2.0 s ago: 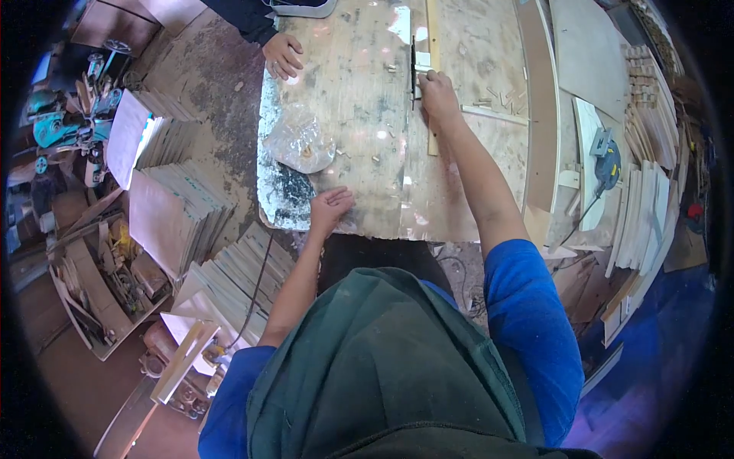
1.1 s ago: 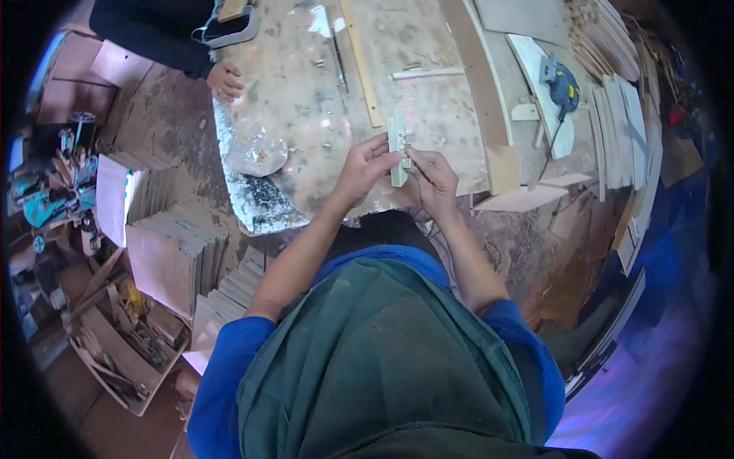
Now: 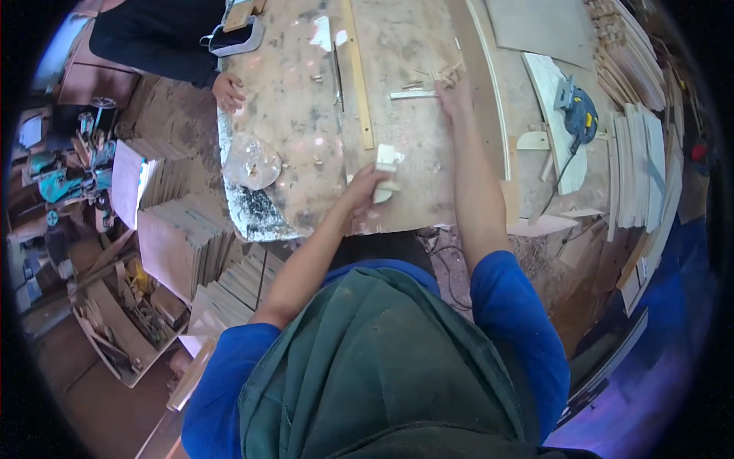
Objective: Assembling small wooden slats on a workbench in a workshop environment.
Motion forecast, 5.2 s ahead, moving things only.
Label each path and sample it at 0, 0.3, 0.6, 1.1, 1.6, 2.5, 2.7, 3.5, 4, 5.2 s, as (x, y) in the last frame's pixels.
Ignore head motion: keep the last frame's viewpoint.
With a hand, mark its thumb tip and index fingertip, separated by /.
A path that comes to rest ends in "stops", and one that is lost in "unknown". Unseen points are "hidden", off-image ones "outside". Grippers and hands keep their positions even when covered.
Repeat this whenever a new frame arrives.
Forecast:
small pale wooden jig: (385, 172) (327, 190) (287, 209) (284, 198) stops
clear plastic bag of dowels: (252, 163) (252, 163) (252, 163) (256, 159) (264, 161) (241, 173) (245, 166) (249, 173) (236, 171) (236, 171)
bunch of thin wooden dowels: hidden hidden hidden hidden hidden (255, 172) (237, 192) hidden hidden (298, 213)
left hand: (388, 174)/(392, 167) (334, 201)/(319, 183) (307, 208)/(300, 196) (259, 182)/(246, 160) (265, 185)/(256, 169) (244, 191)/(222, 171) (233, 182)/(238, 173) (243, 183)/(239, 179) (236, 192)/(233, 184) (292, 218)/(299, 212)
right hand: (452, 72)/(447, 69) (420, 129)/(418, 122) (279, 177)/(276, 169) (275, 165)/(282, 164) (284, 172)/(288, 172) (264, 182)/(270, 180) (236, 193)/(236, 187) (260, 182)/(263, 181) (313, 183)/(316, 176) (299, 221)/(299, 214)

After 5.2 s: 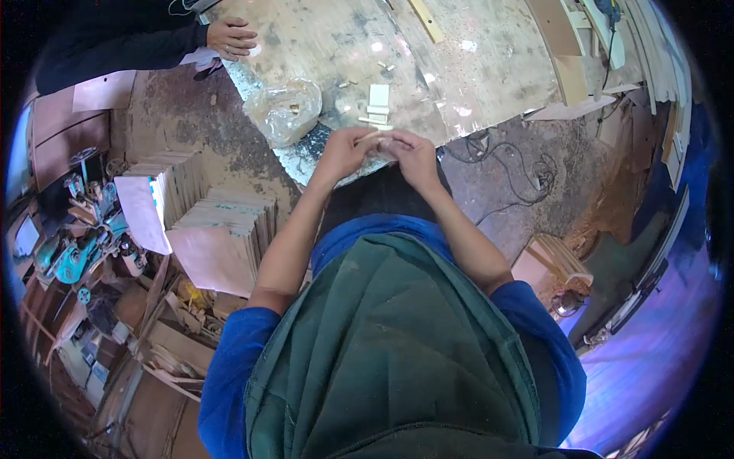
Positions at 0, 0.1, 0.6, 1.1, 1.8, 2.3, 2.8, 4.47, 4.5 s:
bunch of thin wooden dowels: (380, 135) (380, 124) (375, 117) (380, 127) (376, 117) stops
left hand: (375, 142)/(380, 135) (364, 126)/(366, 117) (366, 120)/(364, 116) (373, 139)/(377, 124) (363, 113)/(361, 111) (367, 127)/(360, 124) (370, 129)/(359, 124) (372, 126)/(364, 130) (372, 126)/(364, 131)
right hand: (384, 144)/(379, 137) (394, 128)/(392, 123) (387, 116)/(395, 110) (390, 136)/(389, 127) (386, 124)/(393, 120) stops

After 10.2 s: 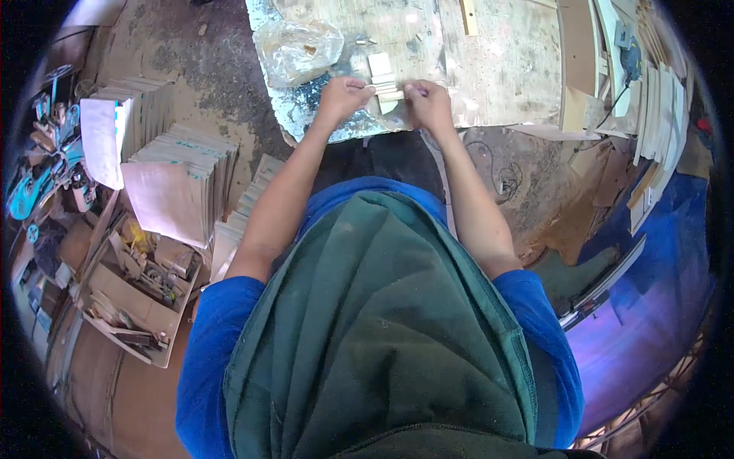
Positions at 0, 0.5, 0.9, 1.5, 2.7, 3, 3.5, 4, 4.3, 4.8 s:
left hand: (372, 91)/(364, 90) (376, 90)/(365, 104) (377, 90)/(366, 111) (378, 92)/(368, 106) (377, 89)/(372, 111) (377, 90)/(373, 108) (378, 88)/(371, 109) (373, 87)/(371, 99) stops
right hand: (407, 88)/(406, 88) (398, 92)/(397, 90) (393, 96)/(395, 92) (392, 95)/(394, 90) (392, 95)/(392, 87) (391, 95)/(391, 87) (390, 94)/(391, 85) (386, 82)/(395, 75) (382, 88)/(396, 84) (384, 85)/(398, 85)

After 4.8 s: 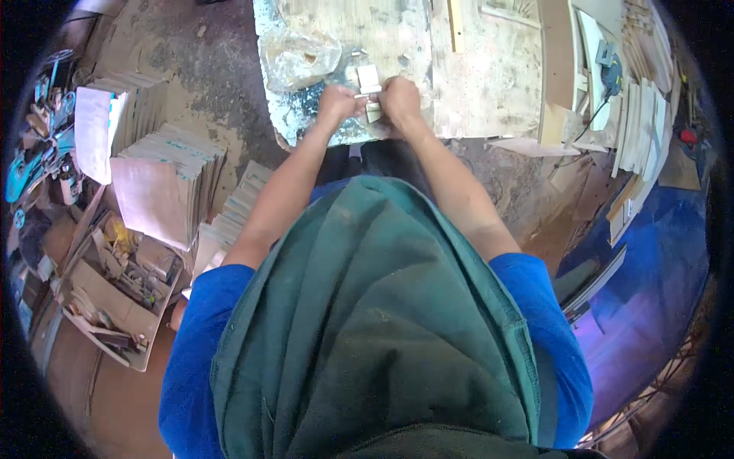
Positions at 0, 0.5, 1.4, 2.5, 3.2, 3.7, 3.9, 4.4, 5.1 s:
small pale wooden jig: (370, 92) (406, 93) (439, 14) outside outside outside outside (455, 58) outside
bunch of thin wooden dowels: (367, 96) (402, 98) (432, 18) outside outside outside outside (456, 63) (502, 11)
left hand: (367, 97)/(361, 105) (395, 102)/(390, 96) (364, 92)/(361, 82) (361, 96)/(359, 81) (361, 97)/(360, 82) (362, 97)/(360, 83) (361, 98)/(359, 84) (399, 76)/(392, 61) outside
right hand: (373, 97)/(386, 97) (409, 115)/(411, 98) (446, 35)/(440, 22) (440, 5)/outside outside outside outside (461, 83)/(458, 66) (505, 14)/(509, 10)

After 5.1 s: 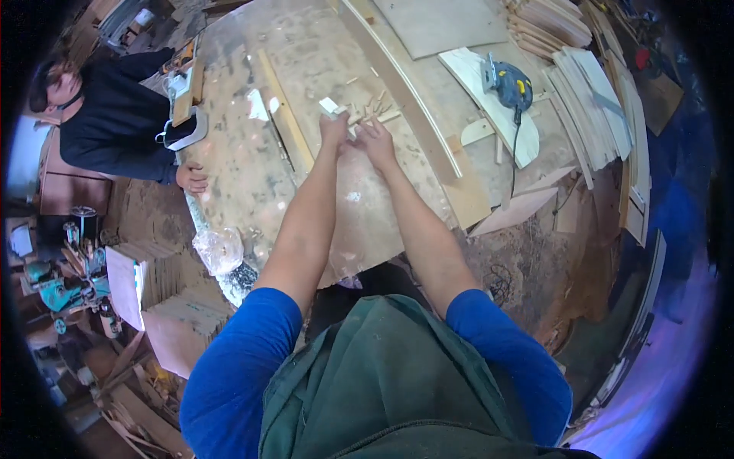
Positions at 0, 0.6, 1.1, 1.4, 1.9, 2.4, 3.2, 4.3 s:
small pale wooden jig: (335, 112) (305, 243) (283, 232) stops
clear plastic bag of dowels: (219, 249) (219, 249) (219, 249) (224, 244) (238, 252) (236, 251) (243, 244) (217, 253)
left hand: (347, 112)/(341, 110) (312, 253)/(310, 246) (227, 268)/(222, 259) (230, 252)/(224, 237) (236, 243)/(232, 233) (231, 250)/(235, 238) (228, 232)/(222, 226) (286, 246)/(279, 234)
right hand: (356, 128)/(369, 115) (321, 254)/(318, 246) (249, 254)/(241, 246) (240, 242)/(240, 237) (247, 257)/(246, 251) (244, 252)/(247, 245) (249, 236)/(252, 241) (303, 226)/(306, 220)

